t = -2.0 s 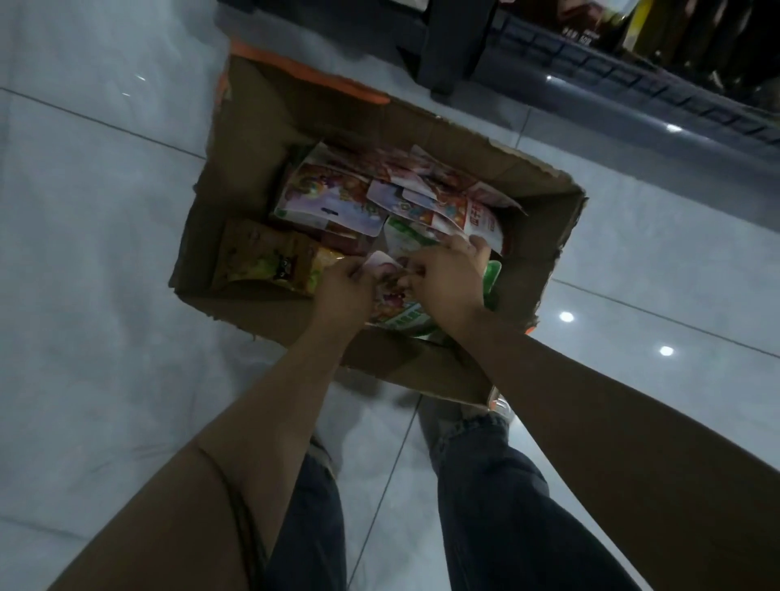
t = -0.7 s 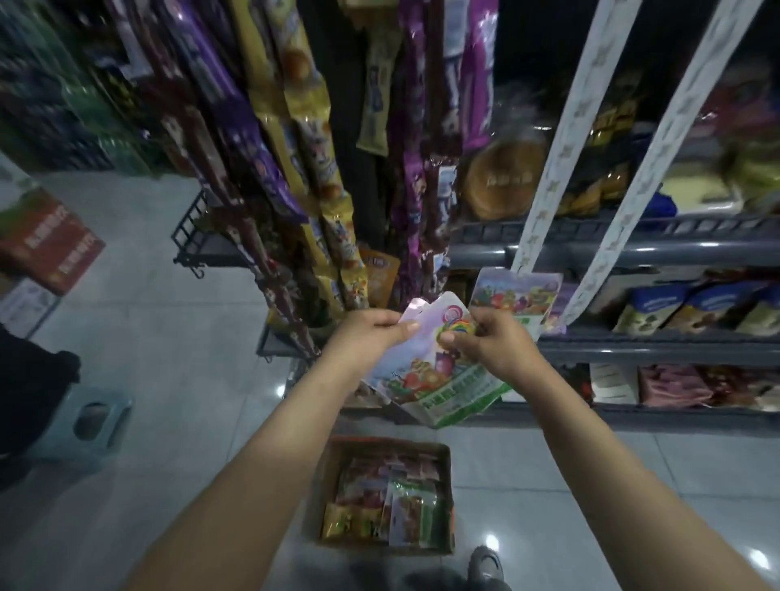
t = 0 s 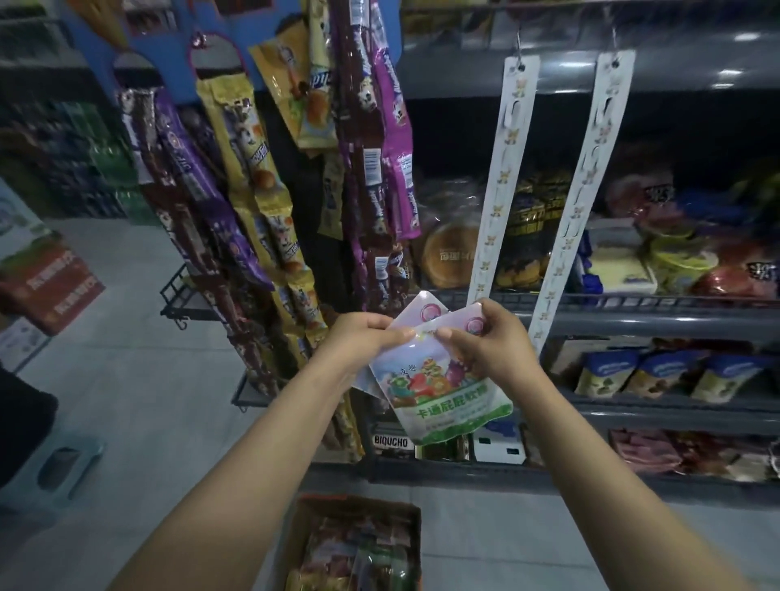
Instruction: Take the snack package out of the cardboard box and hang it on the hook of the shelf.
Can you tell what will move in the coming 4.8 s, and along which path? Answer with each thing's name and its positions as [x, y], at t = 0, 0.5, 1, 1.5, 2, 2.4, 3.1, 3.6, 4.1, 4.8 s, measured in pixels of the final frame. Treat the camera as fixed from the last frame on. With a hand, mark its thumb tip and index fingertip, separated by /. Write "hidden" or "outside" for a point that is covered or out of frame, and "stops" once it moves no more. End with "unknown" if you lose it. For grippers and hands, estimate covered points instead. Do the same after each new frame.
green and lilac candy pouches: [436, 375] [438, 359] [494, 384] [507, 377] [493, 395] [492, 367] [494, 364] stops
left hand: [417, 331]/[410, 338] [403, 298]/[402, 307] [491, 345]/[488, 343] [498, 349]/[499, 343] [472, 363]/[470, 362] [470, 320]/[461, 314] [481, 304]/[481, 315] [481, 312]/[477, 322] [486, 317]/[477, 335] [479, 318]/[463, 339]
right hand: [434, 329]/[454, 324] [473, 338]/[484, 340] [506, 349]/[524, 353] [502, 351]/[505, 328] [484, 365]/[491, 364] [491, 336]/[495, 338] [492, 335]/[490, 331] [493, 346]/[488, 336] [491, 339]/[496, 339] [493, 333]/[502, 322]

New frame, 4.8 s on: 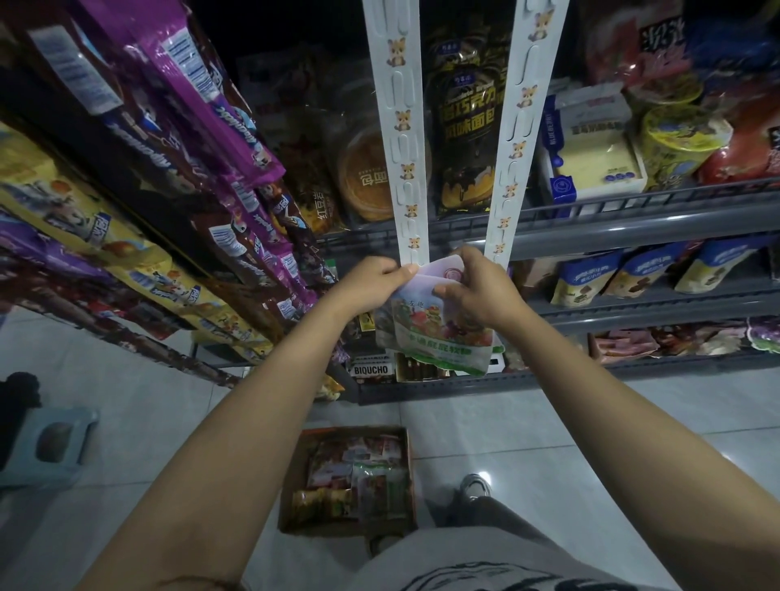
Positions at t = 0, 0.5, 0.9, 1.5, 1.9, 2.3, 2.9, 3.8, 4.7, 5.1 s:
green and lilac candy pouches: [444, 319] [446, 324] [446, 328] [443, 334] [444, 333] [442, 327] [442, 309] [428, 287] stops
left hand: [416, 264]/[402, 290] [412, 268]/[392, 289] [410, 268]/[403, 282] [417, 300]/[411, 283] [406, 297]/[397, 294] [398, 301]/[395, 299] [385, 276]/[396, 256] [395, 250]/[390, 239] [411, 212]/[407, 242] [408, 232]/[404, 253]
right hand: [434, 282]/[446, 264] [437, 296]/[443, 254] [436, 299]/[446, 271] [441, 302]/[445, 290] [440, 300]/[462, 309] [457, 302]/[462, 304] [474, 291]/[476, 295] [432, 248]/[434, 253] [424, 234]/[432, 242] [424, 245]/[435, 255]

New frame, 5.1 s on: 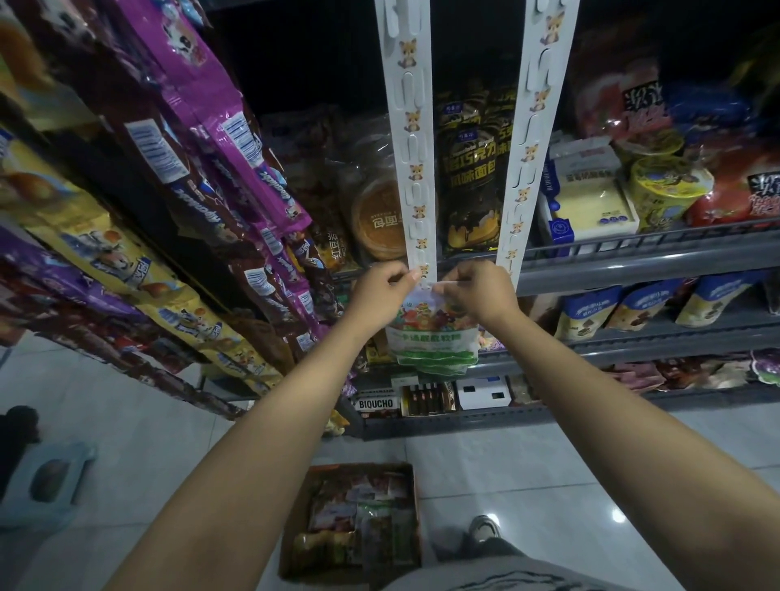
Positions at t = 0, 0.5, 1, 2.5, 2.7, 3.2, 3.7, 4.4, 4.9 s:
green and lilac candy pouches: [433, 320] [423, 315] [427, 301] stops
green and lilac candy pouches: [386, 534] [386, 534] [386, 534] [377, 529] [375, 530] [365, 534] [330, 524] [369, 513] [470, 433]
left hand: [418, 271]/[415, 291] [397, 307]/[387, 279] [337, 455]/[344, 441] [366, 524]/[359, 527] [368, 532]/[362, 535] [353, 521]/[344, 538] [308, 489]/[308, 507] [330, 441]/[334, 453] [360, 372]/[378, 379]
right hand: [433, 283]/[443, 292] [446, 303]/[442, 283] [370, 449]/[375, 437] [377, 519]/[376, 504] [375, 521]/[373, 503] [364, 517]/[368, 508] [321, 489]/[332, 488] [365, 457]/[400, 420] [533, 370]/[534, 367]

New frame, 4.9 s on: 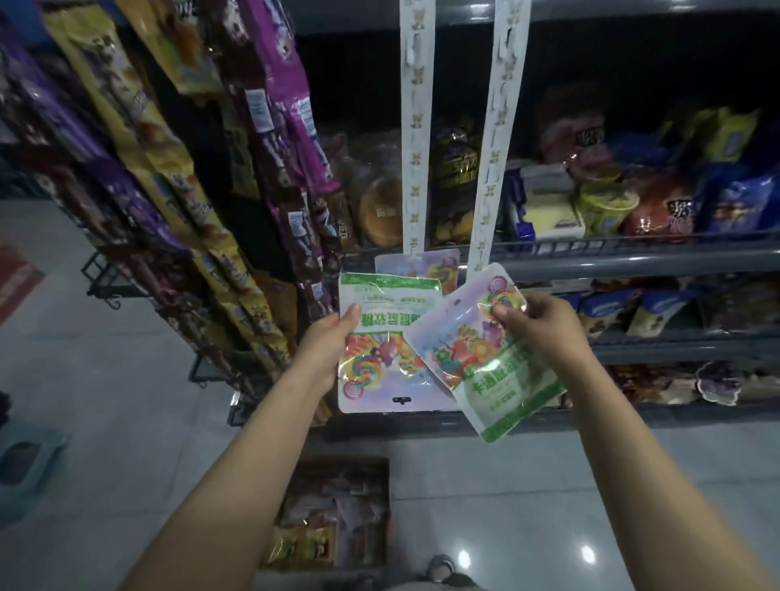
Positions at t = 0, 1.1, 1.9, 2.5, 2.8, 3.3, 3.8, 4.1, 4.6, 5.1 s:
green and lilac candy pouches: [445, 350] [455, 395] [526, 341] [496, 330] [467, 321] [437, 284] [431, 264] [435, 253] stops
left hand: [363, 308]/[375, 317] [403, 378]/[407, 374] [452, 315]/[455, 318] [451, 315]/[447, 304] [433, 304]/[433, 295] [414, 266]/[411, 264] [411, 240]/[398, 228] [415, 210]/[407, 238] [418, 209]/[414, 232] [417, 227]/[407, 238]
right hand: [494, 306]/[495, 308] [485, 372]/[488, 372] [523, 308]/[525, 312] [477, 303]/[488, 300] [443, 294]/[441, 268] [436, 260]/[442, 252] [421, 245]/[430, 250] [423, 231]/[432, 236] [426, 231]/[433, 233] [431, 232]/[437, 220]

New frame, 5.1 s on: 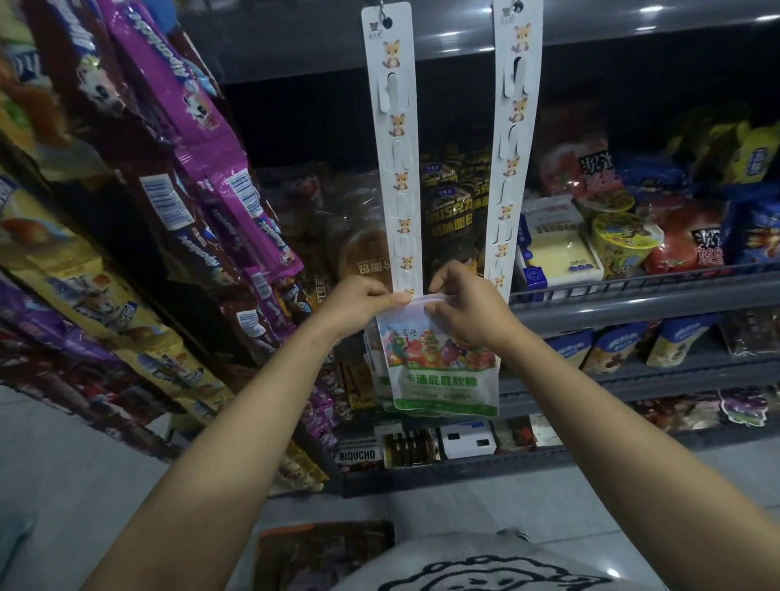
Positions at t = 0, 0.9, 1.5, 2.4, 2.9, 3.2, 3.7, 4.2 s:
green and lilac candy pouches: [439, 357] [434, 360] [437, 361] [433, 355] [421, 323] [425, 320] [415, 332] [413, 323]
left hand: [409, 296]/[397, 314] [412, 292]/[393, 320] [412, 312]/[410, 296] [402, 307]/[404, 293] [399, 236]/[392, 273] [401, 238]/[399, 279] [406, 235]/[394, 271] [382, 281]/[366, 269]
right hand: [426, 302]/[432, 288] [420, 312]/[437, 311] [425, 316]/[434, 311] [433, 305]/[438, 309] [419, 264]/[422, 267] [416, 257]/[422, 262] [412, 275]/[426, 280] [419, 280]/[448, 258]

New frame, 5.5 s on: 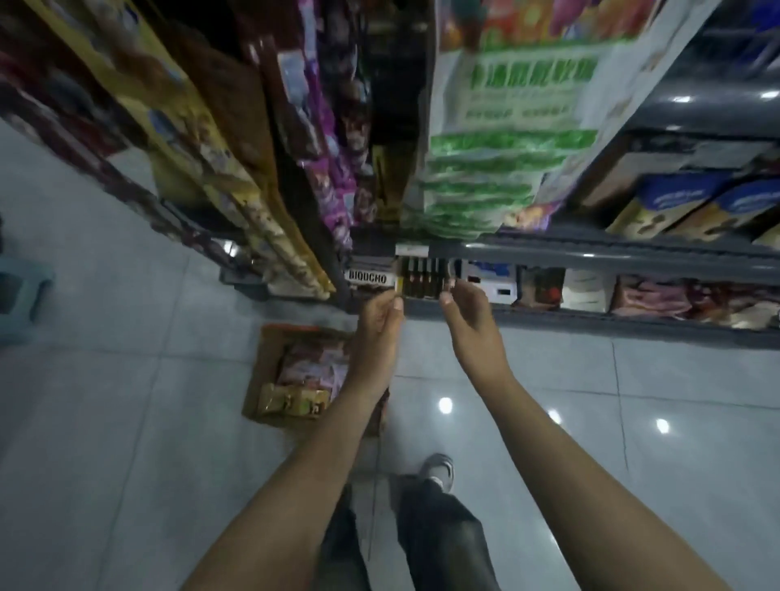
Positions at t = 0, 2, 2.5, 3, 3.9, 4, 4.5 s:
red and lilac candy pouches: [331, 369] [342, 364] [314, 381] [210, 401] hidden hidden hidden
left hand: [400, 295]/[401, 289] [345, 365]/[345, 370] [326, 386]/[327, 386] [269, 379]/[267, 388] [459, 146]/[448, 173] [494, 69]/[496, 112] outside
right hand: [443, 293]/[454, 278] [363, 376]/[367, 368] [349, 379]/[348, 374] [304, 359]/[319, 330] outside/[763, 189] outside outside

